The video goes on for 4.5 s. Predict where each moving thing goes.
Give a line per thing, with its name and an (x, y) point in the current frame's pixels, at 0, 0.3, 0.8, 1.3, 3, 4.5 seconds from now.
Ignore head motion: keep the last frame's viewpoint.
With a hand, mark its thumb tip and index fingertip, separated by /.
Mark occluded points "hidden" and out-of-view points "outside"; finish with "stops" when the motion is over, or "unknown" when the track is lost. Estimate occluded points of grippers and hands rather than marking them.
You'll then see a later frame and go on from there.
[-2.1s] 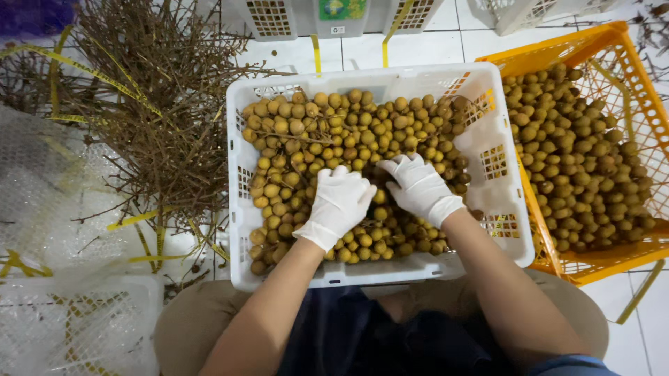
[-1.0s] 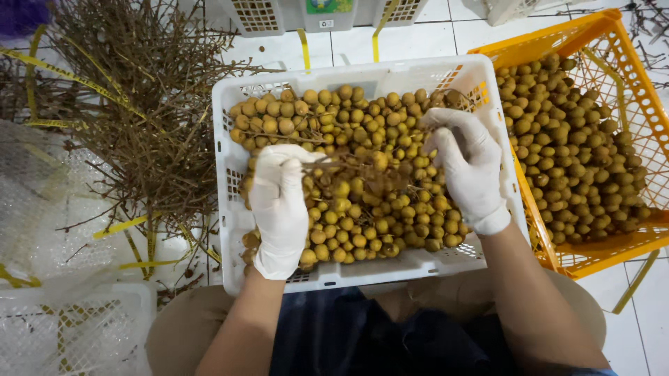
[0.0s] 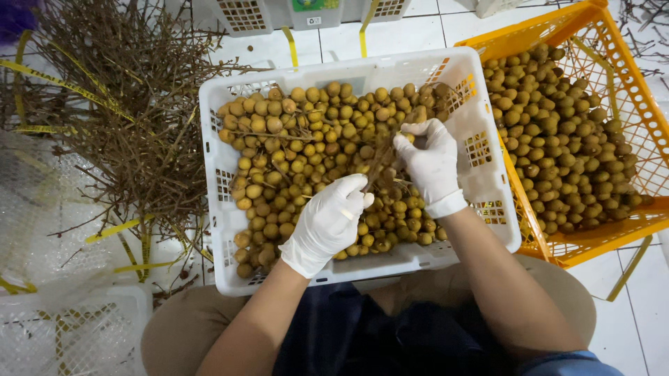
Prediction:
long branched longan stem: (380, 167) (358, 161) (352, 167) (351, 173) (355, 191) (351, 194)
left hand: (367, 199)/(368, 184) (319, 167)/(325, 167) (311, 157)/(315, 166) (322, 167)/(324, 166) (328, 186)/(333, 175) (319, 193)/(327, 195)
right hand: (401, 141)/(410, 135) (390, 162)/(394, 151) (397, 155)/(386, 143) (381, 176)/(363, 167) (558, 83)/(558, 93) (395, 189)/(368, 166)

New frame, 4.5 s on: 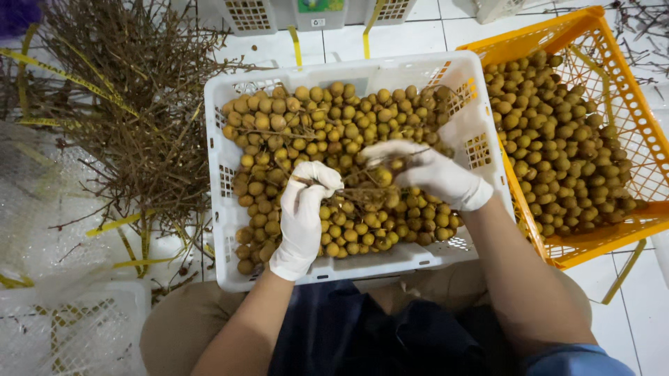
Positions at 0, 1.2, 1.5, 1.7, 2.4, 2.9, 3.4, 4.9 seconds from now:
long branched longan stem: (355, 189) (352, 185) (324, 183) (328, 183) (330, 184) (309, 195) (309, 201) (121, 123)
left hand: (323, 188)/(331, 190) (323, 187)/(333, 184) (296, 180)/(303, 176) (288, 175)/(295, 170) (265, 157)/(283, 178) (247, 168)/(250, 201) (230, 158)/(239, 198) (123, 131)/(129, 134)
right hand: (398, 186)/(371, 164) (367, 168)/(380, 163) (391, 176)/(390, 162) (379, 182)/(369, 183) (462, 111)/(465, 117) (454, 120)/(460, 121) (344, 204)/(339, 192) (550, 119)/(574, 124)

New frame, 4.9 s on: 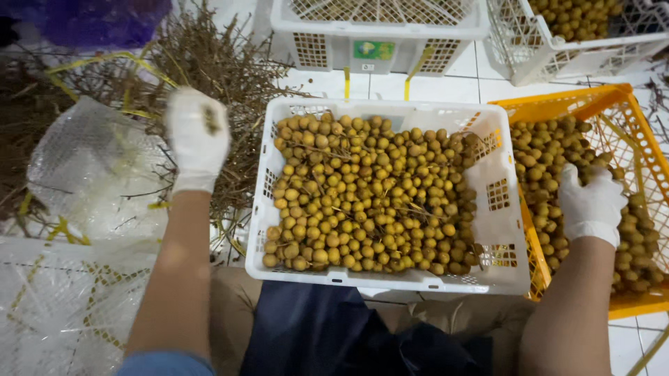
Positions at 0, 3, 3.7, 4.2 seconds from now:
white plastic crate of longans: (387, 193) (377, 219) (385, 209) (385, 214)
left hand: (208, 126)/(213, 129) (267, 267)/(243, 249) (283, 249)/(258, 232) (351, 257)/(345, 240)

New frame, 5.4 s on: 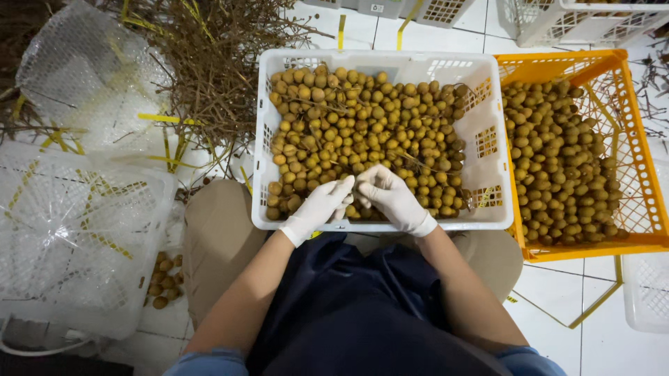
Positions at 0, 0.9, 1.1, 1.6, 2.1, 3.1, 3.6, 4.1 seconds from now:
short longan sprig: hidden hidden hidden hidden hidden (376, 156) (379, 168) (365, 187)
left hand: (353, 184)/(351, 206) (231, 80)/(191, 57) (269, 93)/(255, 73) (367, 186)/(366, 177) (372, 189)/(367, 178) (360, 176)/(349, 155) (374, 189)/(370, 178) (367, 205)/(368, 179)
right hand: (358, 191)/(359, 188) (592, 153)/(608, 144) (501, 168)/(504, 148) (420, 188)/(433, 174) (410, 172)/(415, 164) (397, 159)/(398, 150) (377, 179)/(376, 178) (363, 193)/(367, 175)

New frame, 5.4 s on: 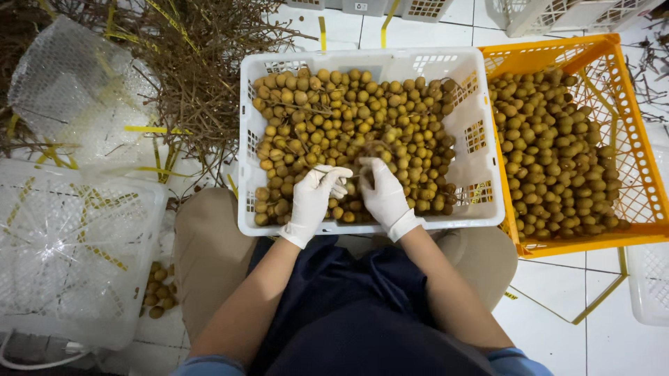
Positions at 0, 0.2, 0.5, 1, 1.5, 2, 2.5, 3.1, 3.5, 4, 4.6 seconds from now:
short longan sprig: (347, 178) (343, 177) (325, 179) (339, 183) (320, 167) hidden hidden hidden hidden hidden hidden
longan cluster on a long stem: hidden hidden hidden hidden hidden hidden (389, 152) (363, 164) (362, 170) (373, 166) (371, 169)
left hand: (340, 176)/(345, 178) (331, 171)/(340, 177) (304, 165)/(317, 169) (335, 170)/(341, 177) (330, 169)/(337, 177) (246, 91)/(212, 58) (383, 149)/(374, 154) (340, 154)/(345, 164) (335, 163)/(342, 174) (361, 169)/(367, 188) (348, 163)/(354, 187)
right hand: (363, 184)/(361, 168) (356, 190)/(351, 184) (349, 224)/(347, 214) (352, 200)/(344, 186) (431, 164)/(445, 167) (540, 151)/(545, 140) (403, 180)/(400, 170) (388, 152)/(367, 152) (381, 173)/(377, 158) (385, 149)/(385, 148) (392, 171)/(370, 163)

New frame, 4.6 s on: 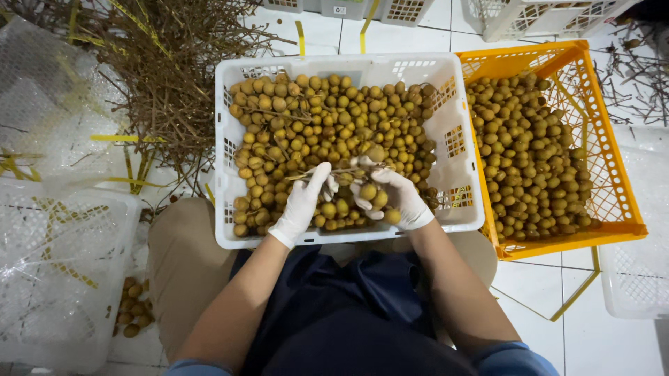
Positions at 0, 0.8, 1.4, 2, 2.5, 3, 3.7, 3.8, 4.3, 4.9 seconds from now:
longan cluster on a long stem: (353, 178) (347, 171) (343, 167) (306, 152) (306, 152) (306, 152) (306, 152) (306, 152) (306, 152) (337, 137)
small longan sprig: hidden hidden hidden (390, 172) (345, 195) (343, 189) (341, 197) (342, 195) hidden hidden
left hand: (331, 170)/(337, 194) (317, 163)/(326, 185) (316, 164)/(326, 184) (306, 174)/(267, 171) (344, 191)/(340, 196) (326, 187)/(333, 181) (342, 201)/(348, 186) (343, 205)/(349, 193) (207, 132)/(108, 54) (319, 172)/(324, 177)
right hand: (375, 178)/(353, 169) (374, 174)/(359, 170) (384, 162)/(376, 166) (393, 165)/(385, 165) (354, 199)/(347, 204) (357, 193)/(342, 196) (354, 205)/(346, 204) (348, 205)/(353, 203) (529, 172)/(546, 176) (361, 171)/(357, 170)

